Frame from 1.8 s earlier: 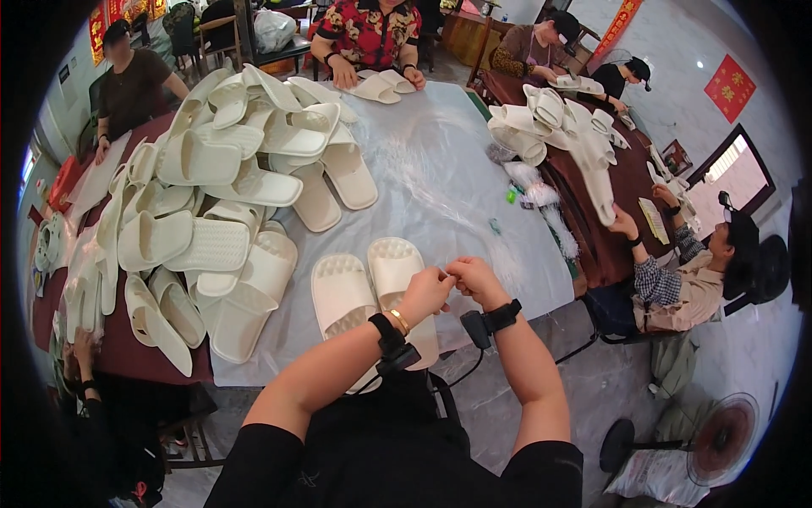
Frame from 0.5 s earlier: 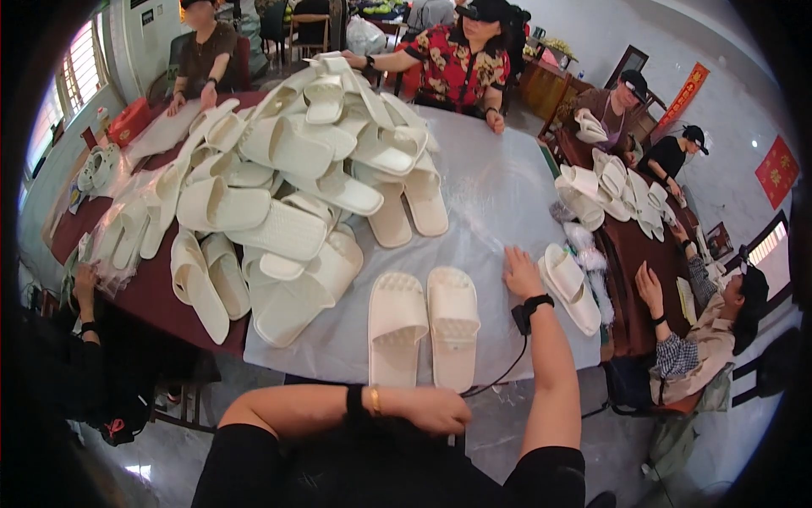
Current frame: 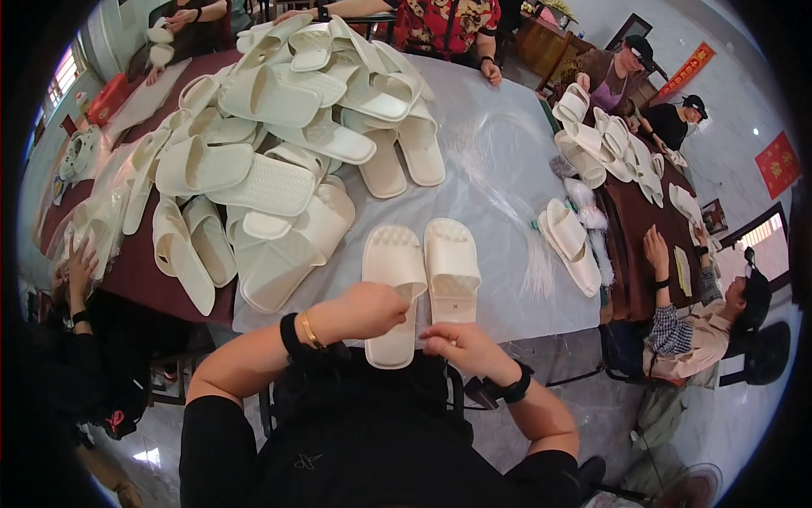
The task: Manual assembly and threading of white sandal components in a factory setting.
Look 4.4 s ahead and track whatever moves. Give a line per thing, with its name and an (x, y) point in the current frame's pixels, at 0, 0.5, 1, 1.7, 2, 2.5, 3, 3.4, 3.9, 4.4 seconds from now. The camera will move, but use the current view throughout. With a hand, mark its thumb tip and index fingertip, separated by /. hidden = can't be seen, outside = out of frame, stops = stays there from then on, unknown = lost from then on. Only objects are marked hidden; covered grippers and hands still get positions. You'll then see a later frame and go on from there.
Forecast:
white slide sandal, left foot: (392, 290) (392, 290) (392, 290) (391, 294) (394, 295) (407, 302) stops
thin clear plastic tie: (415, 323) (405, 299) (394, 293) (399, 262) (405, 263) (458, 261) (465, 273) (464, 275) (450, 275) (450, 251)
left hand: (400, 320)/(391, 316) (382, 257)/(380, 253) (380, 239)/(378, 237) (397, 235)/(384, 236) (410, 238)/(399, 236) (452, 238)/(446, 231) (461, 284)/(459, 279) (459, 261)/(455, 261) (452, 243)/(447, 243) (451, 236)/(446, 234)
right hand: (431, 341)/(423, 339) (428, 348)/(427, 362) (405, 356)/(404, 371) (394, 294)/(392, 311) (396, 291)/(393, 303) (469, 299)/(459, 291) (458, 297)/(467, 266) (458, 300)/(468, 281) (449, 318)/(445, 313) (437, 283)/(441, 273)

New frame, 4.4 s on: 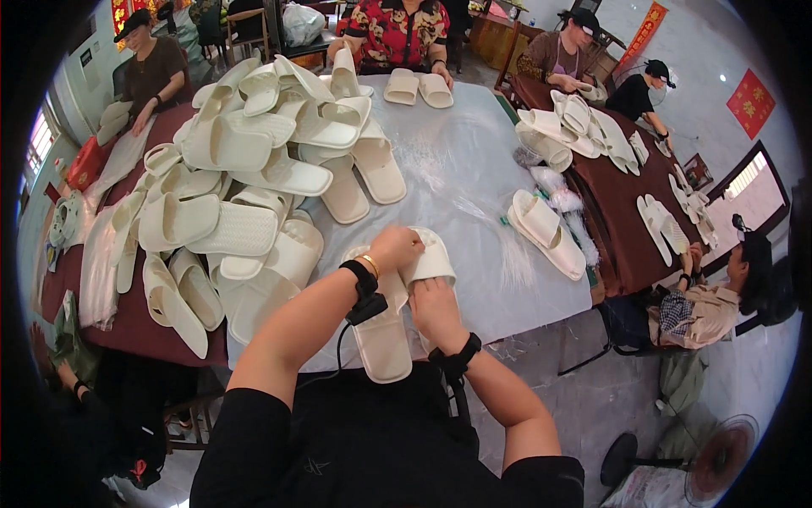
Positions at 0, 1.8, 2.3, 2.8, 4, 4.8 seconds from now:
white slide sandal, right foot: (433, 282) (425, 297) stops
thin clear plastic tie: (422, 263) (398, 243) (401, 246) (399, 250) stops
left hand: (421, 248)/(418, 246) (386, 246)/(388, 249) (392, 254)/(396, 241) (393, 255)/(394, 232) stops
right hand: (414, 296)/(417, 286) (412, 244)/(405, 244) (409, 247)/(407, 247) (405, 251)/(404, 249) stops

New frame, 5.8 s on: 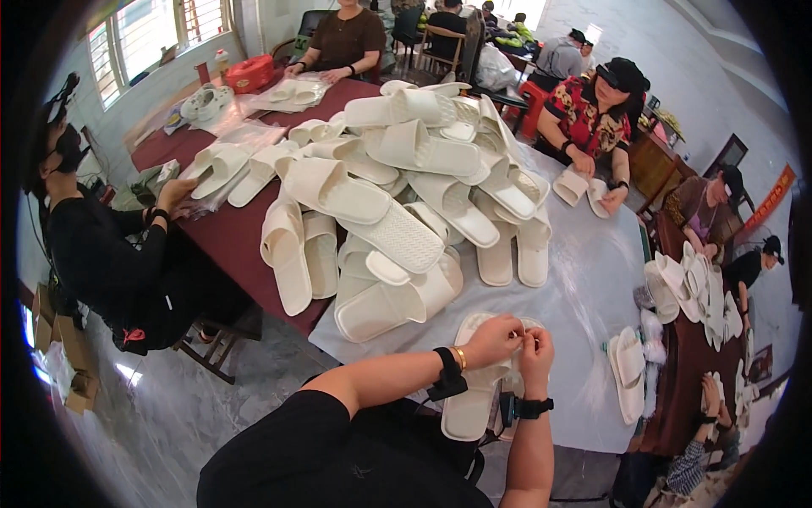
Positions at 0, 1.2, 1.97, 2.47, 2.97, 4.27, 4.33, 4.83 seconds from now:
white slide sandal, left foot: (473, 381) (464, 344) (375, 149) (336, 177) stops
white slide sandal, right foot: (514, 378) (507, 376) (437, 169) (394, 177) (404, 196) (394, 208) stops
white slide sandal, left foot: (629, 372) (629, 372) (629, 372) (629, 372) (626, 367) (495, 352) (496, 354) (479, 259)
white slide sandal, right foot: (620, 378) (620, 378) (620, 378) (620, 378) (618, 373) (489, 367) (490, 369) (526, 394)
left hand: (520, 339)/(519, 335) (504, 369)/(494, 357) (425, 166)/(412, 154) (390, 194)/(386, 169) (409, 243)/(417, 218) (465, 316)/(466, 323) (468, 318)/(469, 326) (444, 253)/(439, 261)
right hand: (528, 337)/(527, 338) (547, 366)/(539, 371) (568, 387)/(560, 390) (608, 386)/(610, 384) (629, 369)/(627, 370) (516, 382)/(522, 370) (510, 388)/(520, 375) (547, 388)/(560, 373)

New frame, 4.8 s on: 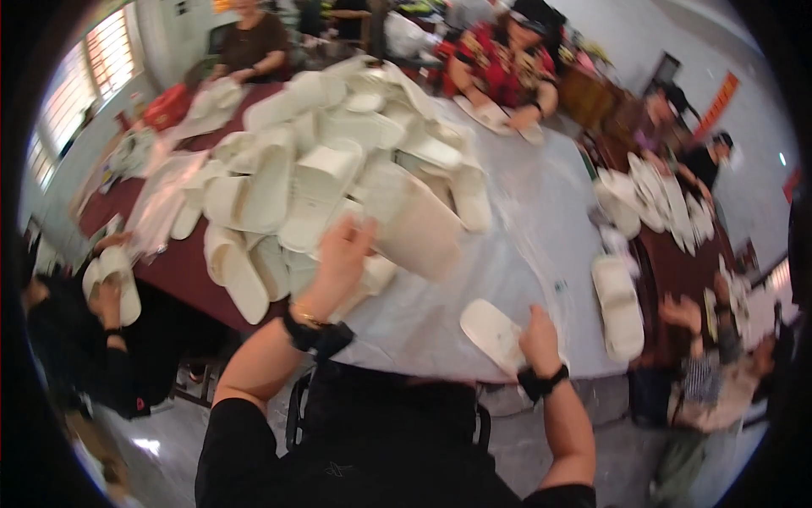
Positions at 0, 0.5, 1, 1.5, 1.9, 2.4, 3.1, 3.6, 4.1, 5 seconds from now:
white slide sandal, left foot: (409, 220) (421, 328) (425, 332) (426, 332) (424, 313) stops
white slide sandal, right foot: (504, 340) (508, 356) (509, 345) (485, 331) (480, 324) (488, 325) stops
thin clear plastic tie: hidden hidden hidden hidden hidden (569, 287) (517, 316) (509, 298) (513, 319) (454, 339)
left hand: (375, 224)/(374, 234) (405, 279)/(404, 278) (447, 316)/(441, 285) (444, 320)/(435, 287) (431, 314)/(425, 279) (456, 323)/(455, 286) (512, 317)/(505, 306) (510, 307)/(504, 314) (492, 377)/(482, 376) (437, 360)/(430, 355)
right hand: (523, 329)/(531, 311) (524, 344)/(529, 328) (526, 312)/(527, 306) (504, 329)/(506, 299) (503, 327)/(506, 300) (567, 302)/(568, 298) (523, 303)/(520, 304) (509, 288)/(506, 292) (535, 257)/(536, 256) (487, 320)/(477, 321)

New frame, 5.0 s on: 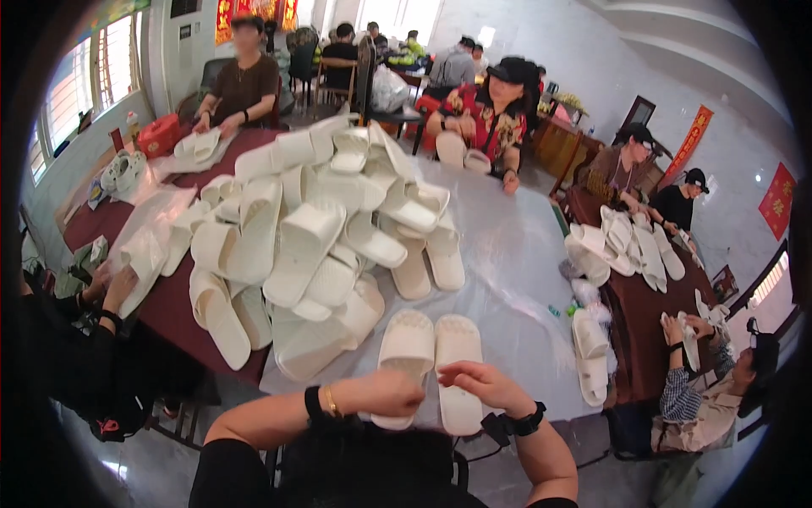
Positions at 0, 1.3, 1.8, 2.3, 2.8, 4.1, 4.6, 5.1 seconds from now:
thin clear plastic tie: (429, 386) (414, 343) (418, 336) (450, 353) (447, 357) (448, 344) (448, 323) (449, 324)
left hand: (413, 406)/(406, 401) (420, 324)/(406, 320) (426, 319)/(422, 319) (449, 328)/(448, 327) (450, 330)/(448, 328) (447, 322)/(446, 321) (443, 324)/(446, 323) (441, 319)/(443, 319)
right hand: (460, 369)/(451, 369) (408, 360)/(401, 366) (410, 357)/(405, 364) (451, 397)/(450, 394) (452, 399)/(454, 398) (442, 389)/(448, 374) (443, 332)/(446, 320) (460, 326)/(456, 324)

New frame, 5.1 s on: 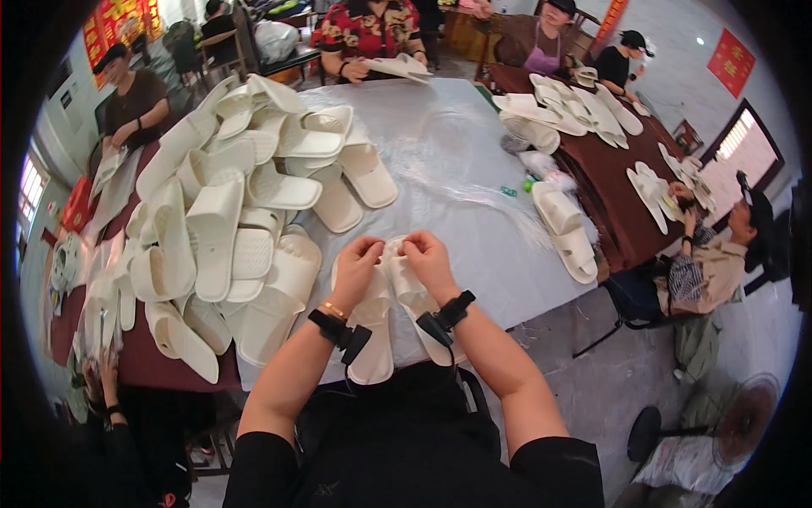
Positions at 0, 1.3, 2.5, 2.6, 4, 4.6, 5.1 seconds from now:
white slide sandal, right foot: (422, 301) (422, 301) (422, 301) (422, 301) (422, 301) (421, 289) (416, 281)
left hand: (379, 245)/(383, 245) (387, 254)/(388, 253) (376, 256)/(375, 259) (375, 256)/(374, 258) (393, 258)/(381, 246) (368, 329)/(347, 295) (382, 337)/(377, 322)
right hand: (404, 245)/(399, 245) (403, 245)/(398, 244) (385, 254)/(384, 255) (384, 253)/(383, 255) (423, 233)/(417, 232) (406, 315)/(422, 299) (407, 305)/(411, 290)

